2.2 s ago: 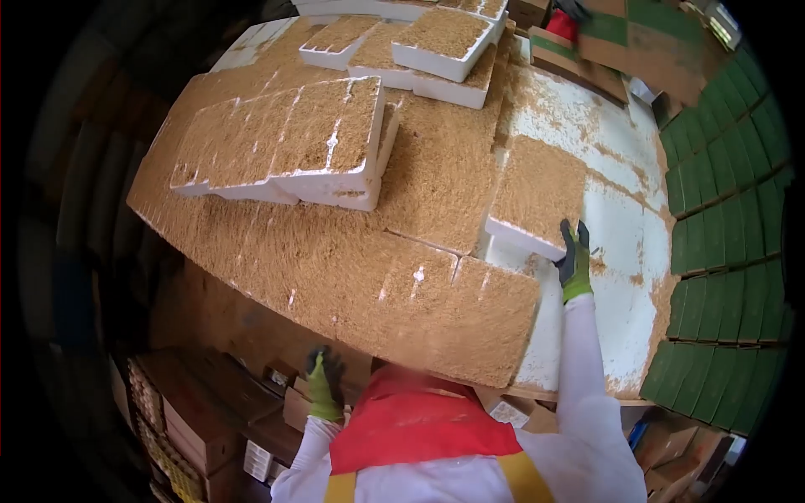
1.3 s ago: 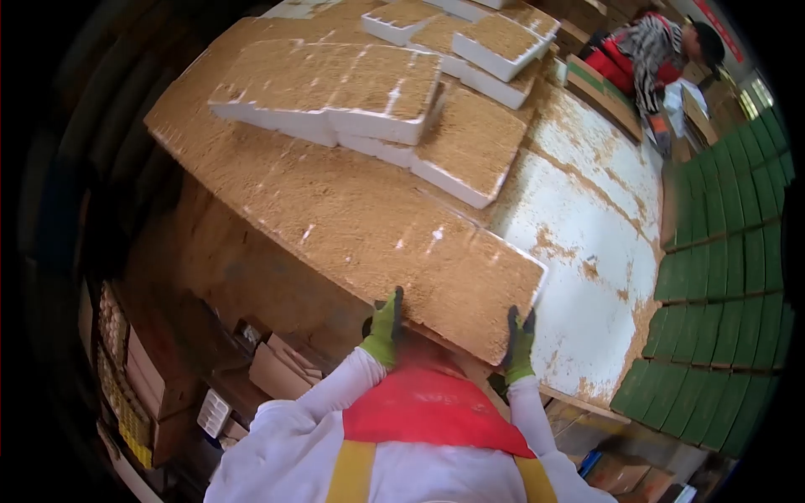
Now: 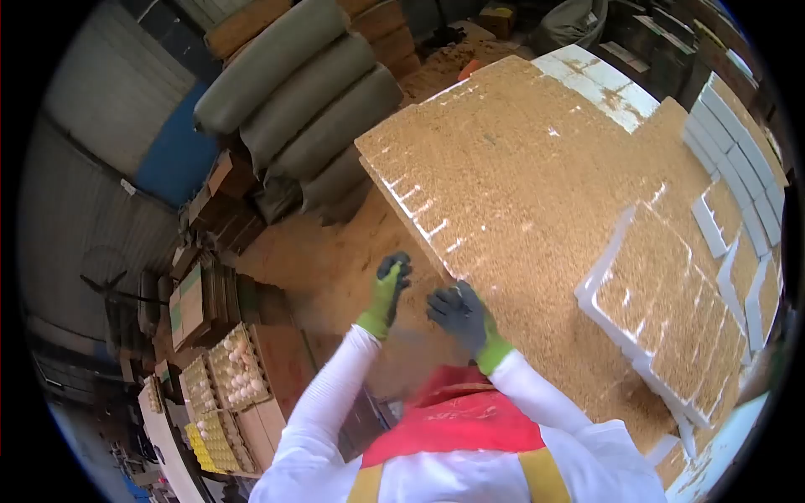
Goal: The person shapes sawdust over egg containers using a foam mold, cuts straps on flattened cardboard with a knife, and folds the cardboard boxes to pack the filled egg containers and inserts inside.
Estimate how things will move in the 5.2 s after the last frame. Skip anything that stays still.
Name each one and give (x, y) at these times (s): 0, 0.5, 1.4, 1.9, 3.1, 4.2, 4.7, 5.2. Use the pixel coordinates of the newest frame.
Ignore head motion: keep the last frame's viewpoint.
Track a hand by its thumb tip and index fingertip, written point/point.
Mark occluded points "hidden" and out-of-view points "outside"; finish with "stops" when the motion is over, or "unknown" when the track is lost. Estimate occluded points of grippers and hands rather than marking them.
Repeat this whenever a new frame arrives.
sawdust-filled foam egg tray: (648, 474) (651, 454) (651, 454) (651, 454) hidden hidden hidden hidden
row of sawdust-filled foam trays: (421, 176) (416, 182) (416, 164) (466, 249) (644, 461) stops
row of sawdust-filled foam trays: hidden (497, 277) (497, 277) hidden (490, 251) (601, 441) (595, 415) (595, 415)
left hand: (398, 263)/(404, 255) (366, 134)/(364, 131) (364, 121)/(371, 132) (404, 196)/(417, 192) (443, 207)/(452, 199) (553, 423)/(568, 384) (443, 108)/(442, 100) (445, 91)/(447, 104)
right hand: (464, 288)/(449, 294) (427, 206)/(407, 204) (396, 186)/(410, 192) (445, 332)/(461, 323) (496, 287)/(494, 326) outside/(586, 499) (511, 283)/(524, 285) (534, 174)/(538, 194)

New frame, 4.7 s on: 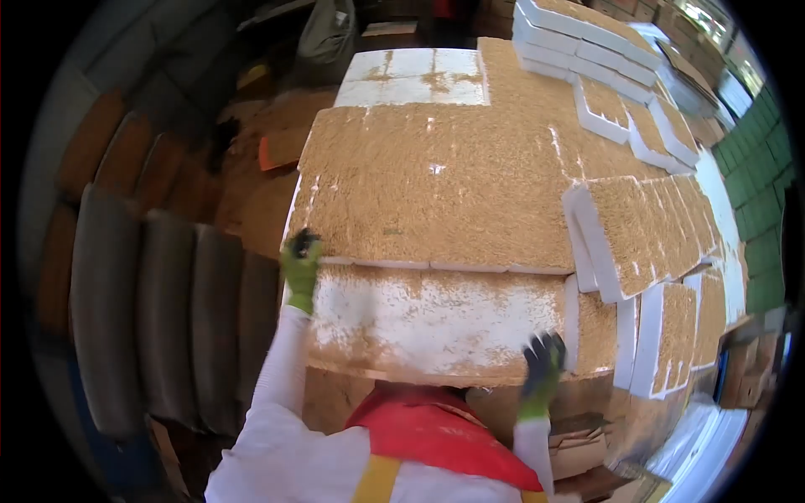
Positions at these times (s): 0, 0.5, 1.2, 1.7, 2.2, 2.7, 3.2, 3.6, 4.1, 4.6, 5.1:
row of sawdust-filled foam trays: (409, 229) (396, 231) (430, 251) (648, 216) (668, 208) (648, 193) stops
row of sawdust-filled foam trays: (402, 145) (402, 145) (402, 145) (402, 145) (402, 145) (395, 146) (398, 144) (395, 157) (546, 191) (704, 219) (705, 216)
left hand: (319, 242)/(308, 232) (293, 211)/(302, 221) (290, 286)/(312, 299) (639, 239)/(615, 236) (509, 193)/(504, 190) (312, 152)/(314, 158) (308, 133)/(320, 136) (291, 182)/(309, 187) (334, 246)/(332, 219) (677, 213)/(659, 198) (692, 227)/(674, 207)
right hand: (552, 347)/(554, 333) (475, 237)/(484, 247) (486, 280)/(514, 267) (735, 237)/(719, 219) (738, 214)/(737, 199) (475, 161)/(478, 165) (468, 140)/(467, 150) (455, 137)/(471, 155) (672, 243)/(664, 232) (747, 237)/(729, 239) (743, 331)/(748, 328)

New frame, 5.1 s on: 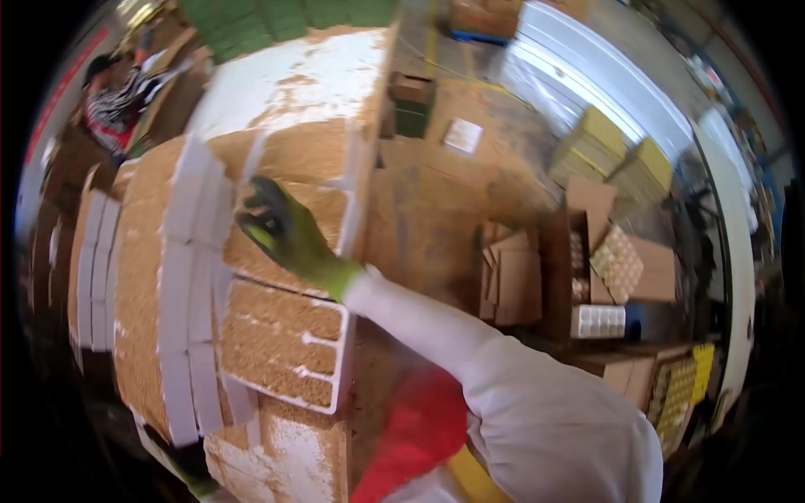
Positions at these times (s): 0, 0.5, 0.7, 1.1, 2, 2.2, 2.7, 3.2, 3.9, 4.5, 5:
row of sawdust-filled foam trays: (153, 289) (140, 253) stops
stack of cardboard inserts: (511, 277) (511, 277) (511, 277) (511, 277) (510, 289) (499, 189) (303, 93) hidden hidden (234, 106) (234, 106)
bundle of flattened green-brown cartons: hidden hidden hidden hidden (506, 265) (506, 265) (506, 265) (506, 265) (493, 283) (505, 182) (425, 45)
pink plastic strap: hidden hidden hidden hidden hidden hidden (513, 287) (513, 287) (505, 302) (527, 197) (453, 58)
white plastic strap: hidden hidden hidden hidden hidden hidden (516, 248) (516, 248) (491, 260) (499, 178) (400, 27)
left hand: (152, 438)/(150, 417) (257, 256)/(213, 226) (464, 160)/(445, 108) (501, 233)/(497, 223) (504, 270)/(493, 265) (476, 172)/(472, 170) (413, 78)/(401, 80) (497, 228)/(499, 225) (469, 251)/(465, 243) (478, 154)/(476, 138) (353, 31)/(337, 31)
right hand: (244, 227)/(255, 184) (515, 341)/(513, 341) (528, 343)/(519, 344) (531, 321)/(527, 325) (510, 311)/(506, 314) (525, 248)/(519, 244) (511, 276)/(510, 277) (496, 326)/(496, 329) (504, 325)/(502, 330) (535, 246)/(532, 248) (488, 76)/(489, 76)

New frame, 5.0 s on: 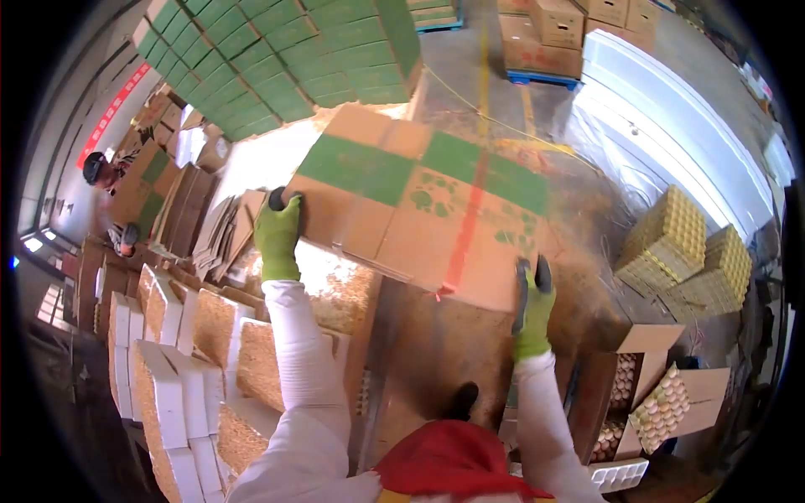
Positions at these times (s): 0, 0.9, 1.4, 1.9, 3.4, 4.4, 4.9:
bundle of flattened green-brown cartons: (415, 207) (357, 169) (349, 173) (331, 171) (313, 183) (300, 200) (316, 194)
small knife: hidden (423, 231) (424, 280) (417, 239) (355, 160) (312, 229) (367, 235)
pink plastic strap: (465, 226) (346, 159) (346, 159) (346, 159) (317, 172) stops
white plastic strap: (362, 189) (385, 184) (385, 184) (385, 184) (385, 184) (271, 218) (307, 204)
left hand: (298, 195)/(283, 189) (355, 195)/(325, 175) (351, 198)/(320, 176) (396, 232)/(402, 207) (335, 163)/(334, 145) (292, 231)/(292, 220) (307, 224)/(303, 203)
right hand: (524, 261)/(528, 251) (414, 235)/(424, 224) (422, 284)/(418, 283) (424, 252)/(419, 244) (367, 159)/(367, 159) (324, 219)/(324, 224) (374, 238)/(375, 244)

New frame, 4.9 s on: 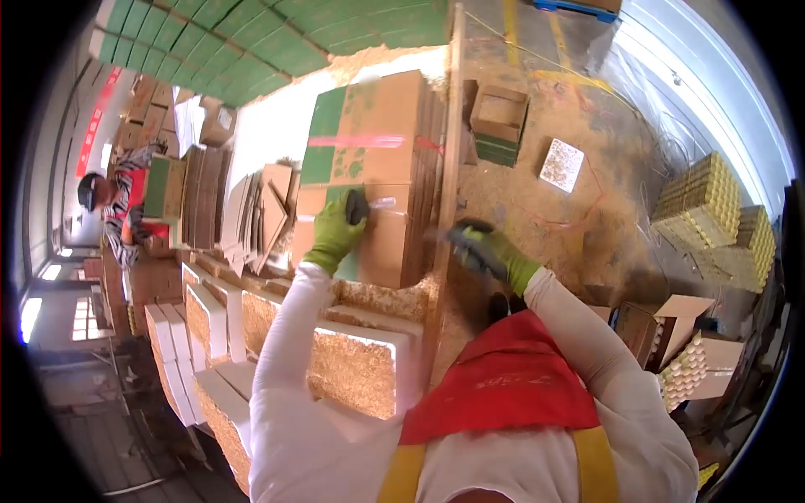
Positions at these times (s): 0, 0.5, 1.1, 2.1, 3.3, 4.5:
small knife: (443, 235) (444, 265) (597, 392) (540, 336) (544, 370) (558, 327)
left hand: (361, 217)/(350, 192) (317, 166)/(320, 158) (459, 136)/(456, 122) (576, 339)/(575, 345) (561, 363)/(560, 369) (557, 376)/(563, 377)
right hand: (453, 239)/(453, 245) (455, 261)/(451, 264) (596, 393)/(596, 390) (537, 338)/(535, 337) (539, 370)/(537, 369) (550, 328)/(551, 324)

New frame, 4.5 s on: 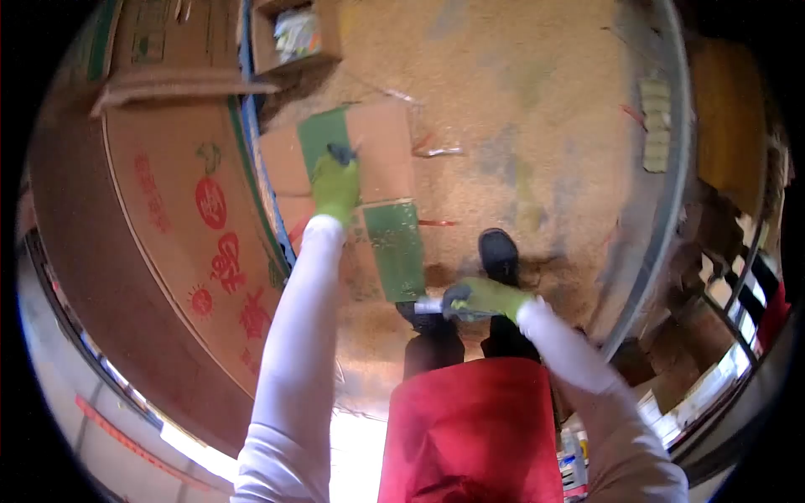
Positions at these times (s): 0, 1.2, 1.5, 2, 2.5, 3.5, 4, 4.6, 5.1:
left hand: (356, 152)/(334, 148) (471, 435)/(474, 424) outside outside outside/(225, 489) unknown
right hand: (450, 304)/(448, 306) (591, 472)/(592, 475) outside outside outside outside outside unknown

